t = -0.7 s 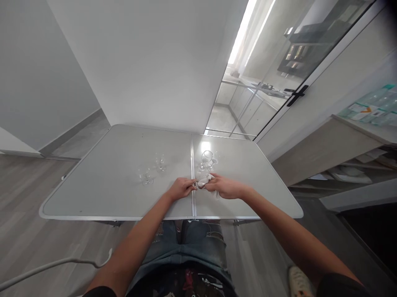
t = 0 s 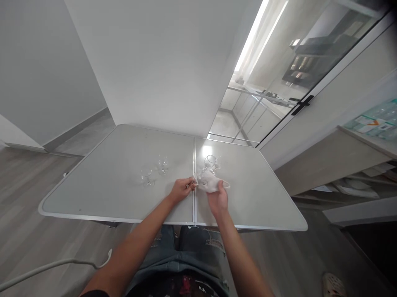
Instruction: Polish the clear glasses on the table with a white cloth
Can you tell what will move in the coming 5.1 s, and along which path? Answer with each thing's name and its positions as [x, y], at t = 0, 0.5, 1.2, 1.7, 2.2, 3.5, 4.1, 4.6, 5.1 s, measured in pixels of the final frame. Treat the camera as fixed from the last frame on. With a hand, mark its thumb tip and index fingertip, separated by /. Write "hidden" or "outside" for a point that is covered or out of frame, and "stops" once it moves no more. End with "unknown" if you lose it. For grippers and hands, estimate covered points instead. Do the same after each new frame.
white cloth: [211, 183] [197, 185] [194, 189] [208, 179] [197, 186] [203, 183] [199, 177] [192, 184] [213, 182]
clear stemmed glass: [203, 181] [202, 189] [196, 185] [203, 184] [196, 180] [199, 180] [197, 179] [201, 180] [205, 181]
left hand: [197, 185]/[195, 188] [198, 197]/[195, 201] [196, 190]/[192, 194] [197, 192]/[194, 198] [194, 180]/[191, 188] [194, 182]/[192, 188] [195, 186]/[190, 191] [190, 186]/[188, 188] [196, 183]/[198, 185]
right hand: [222, 178]/[213, 176] [208, 172]/[200, 179] [196, 190]/[190, 184] [212, 168]/[204, 175] [191, 184]/[192, 171] [214, 174]/[207, 173] [202, 179]/[193, 174] [194, 187]/[184, 183] [226, 180]/[215, 176]

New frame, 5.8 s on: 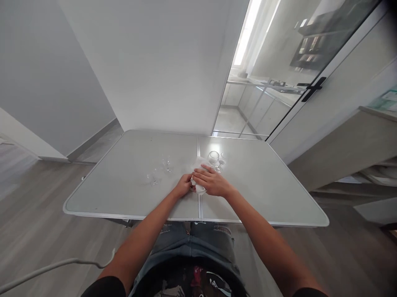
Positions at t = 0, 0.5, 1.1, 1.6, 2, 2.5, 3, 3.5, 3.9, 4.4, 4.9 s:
white cloth: [198, 179] [203, 168] [202, 174] [204, 183] [205, 188] [200, 184] [200, 186] [200, 186] [203, 187] [201, 186] [199, 179]
clear stemmed glass: [204, 175] [201, 173] [196, 173] [193, 174] [194, 176] [191, 175] stops
left hand: [198, 182]/[196, 186] [198, 182]/[198, 187] [197, 178]/[196, 174] [197, 178]/[193, 168] [197, 182]/[195, 171] [194, 176]/[192, 167] [191, 175]/[191, 166] [192, 176]/[191, 166] [192, 176]/[192, 167] [190, 174]/[191, 167] [192, 172]/[188, 166]
right hand: [202, 185]/[190, 183] [205, 155]/[202, 163] [198, 179]/[197, 172] [209, 185]/[203, 181] [205, 182]/[206, 182] [199, 185]/[198, 180] [198, 183]/[197, 184] [199, 184]/[198, 185] [200, 182]/[197, 185] [197, 181]/[198, 186] [199, 182]/[199, 182]

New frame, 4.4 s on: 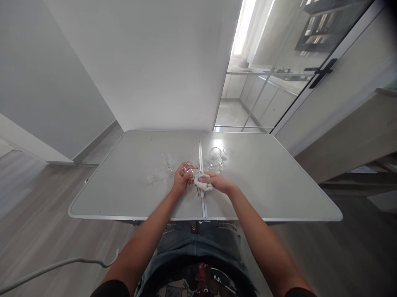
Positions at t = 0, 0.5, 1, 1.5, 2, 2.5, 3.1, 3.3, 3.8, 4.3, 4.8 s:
white cloth: [203, 184] [201, 177] [199, 178] [198, 180] [228, 167] [213, 176] [207, 181] [207, 180] [216, 178] [215, 180] [214, 182]
left hand: [191, 173]/[191, 165] [192, 171]/[189, 164] [190, 172]/[192, 165] [191, 171]/[188, 163] [188, 169]/[186, 162] [194, 173]/[188, 163] [194, 173]/[187, 163] [194, 173]/[188, 164] [195, 173]/[188, 163] [197, 175]/[190, 164] [199, 177]/[193, 165]

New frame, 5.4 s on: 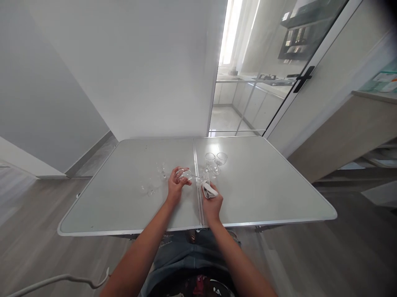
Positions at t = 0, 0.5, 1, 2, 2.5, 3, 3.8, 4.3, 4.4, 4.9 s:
white cloth: [209, 191] [209, 188] [210, 187] [197, 193] [212, 190] [204, 193] [238, 174] [234, 169] stops
clear stemmed glass: [187, 175] [188, 177] [189, 178] [189, 182] [189, 180] [196, 183] [235, 178] [233, 172] stops
left hand: [187, 178]/[181, 169] [189, 180]/[184, 170] [191, 183]/[186, 170] [186, 186]/[191, 175] [189, 181]/[186, 170] [197, 188]/[194, 175] [196, 184]/[199, 181] stops
right hand: [202, 187]/[204, 182] [202, 186]/[204, 184] [202, 185]/[201, 185] [195, 192]/[192, 189] [211, 192]/[204, 183] [203, 195]/[202, 193] [233, 170]/[234, 169] [228, 166]/[229, 165] stops

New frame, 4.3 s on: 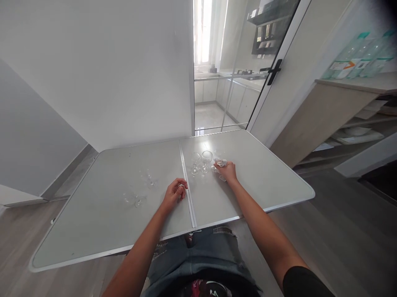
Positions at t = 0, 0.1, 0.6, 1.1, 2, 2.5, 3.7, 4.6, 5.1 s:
white cloth: [220, 167] [220, 167] [219, 164] [201, 188] [191, 189] [185, 199] [194, 203] [197, 204] [193, 203]
left hand: [182, 187]/[186, 184] [183, 187]/[186, 184] [183, 188]/[186, 184] [187, 193]/[190, 184] [173, 181]/[172, 179] [178, 185]/[178, 184] [184, 194]/[185, 189] [183, 194]/[183, 189] [186, 194]/[186, 191]
right hand: [215, 164]/[216, 163] [215, 164]/[216, 163] [214, 166]/[217, 161] [211, 175]/[201, 176] [206, 183]/[204, 184] [196, 192]/[195, 183] [194, 193]/[189, 186] [200, 189]/[200, 188] [183, 198]/[183, 195]

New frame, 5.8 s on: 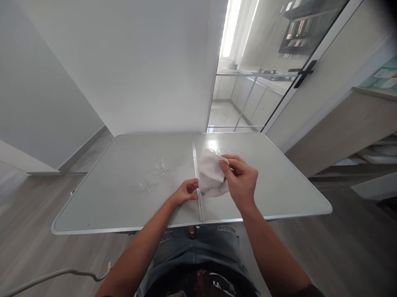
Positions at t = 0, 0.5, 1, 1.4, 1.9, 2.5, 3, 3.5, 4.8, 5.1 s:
white cloth: [212, 173] [209, 174] [205, 196] [204, 212] [216, 200] [224, 193] [217, 183] [214, 185] [212, 189] [208, 194]
clear stemmed glass: [146, 186] [146, 186] [146, 186] [146, 186] [143, 188] [170, 181] [206, 179] [208, 184] [204, 189] [203, 192]
left hand: [198, 198]/[204, 189] [197, 190]/[203, 187] [204, 187]/[206, 180] [212, 199]/[208, 195] [153, 184]/[145, 185] [179, 184]/[169, 172] [209, 189]/[205, 171] [210, 194]/[206, 176] [204, 198]/[202, 183] [203, 201]/[202, 187]
right hand: [222, 162]/[218, 163] [221, 156]/[219, 157] [225, 166]/[225, 160] [202, 208]/[203, 202] [222, 192]/[220, 191] [231, 189]/[229, 187] [212, 188]/[216, 185] [213, 186]/[217, 189] [216, 192]/[212, 187] [220, 203]/[217, 209]

